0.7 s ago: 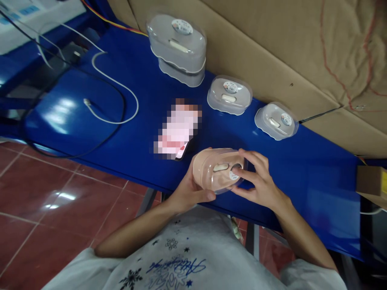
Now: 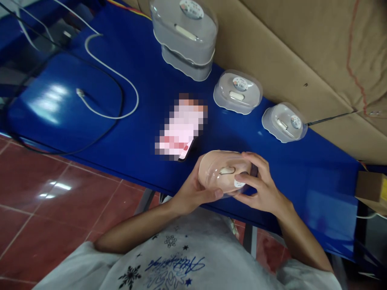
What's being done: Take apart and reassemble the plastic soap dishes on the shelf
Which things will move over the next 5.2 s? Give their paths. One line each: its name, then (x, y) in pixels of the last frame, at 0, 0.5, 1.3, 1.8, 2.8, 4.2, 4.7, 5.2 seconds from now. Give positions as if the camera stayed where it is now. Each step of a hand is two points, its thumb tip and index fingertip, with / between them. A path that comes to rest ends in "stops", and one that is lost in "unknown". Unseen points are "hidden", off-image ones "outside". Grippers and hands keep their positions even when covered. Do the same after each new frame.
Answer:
peach soap dish with clear lid: (224, 173) (224, 176) (226, 182) (226, 188) (232, 163) (228, 146) stops
clear soap dish lid with sticker: (287, 121) (287, 121) (287, 121) (287, 121) (287, 121) (282, 146) (295, 130) (295, 130)
gray soap dish drain tray: (284, 124) (284, 124) (284, 124) (284, 124) (284, 124) (246, 190) (247, 192) (265, 153)
left hand: (226, 193)/(227, 153) (229, 206)/(224, 157) (225, 225)/(218, 159) (220, 231)/(219, 164) (223, 197)/(206, 161) (237, 175)/(257, 180) (235, 173)/(257, 178) (248, 189)/(239, 165)
right hand: (233, 188)/(232, 178) (234, 192)/(236, 171) (232, 207)/(239, 160) (233, 218)/(238, 178) (231, 187)/(245, 150) (277, 161)/(285, 138) (247, 223)/(254, 189) (267, 173)/(268, 155)

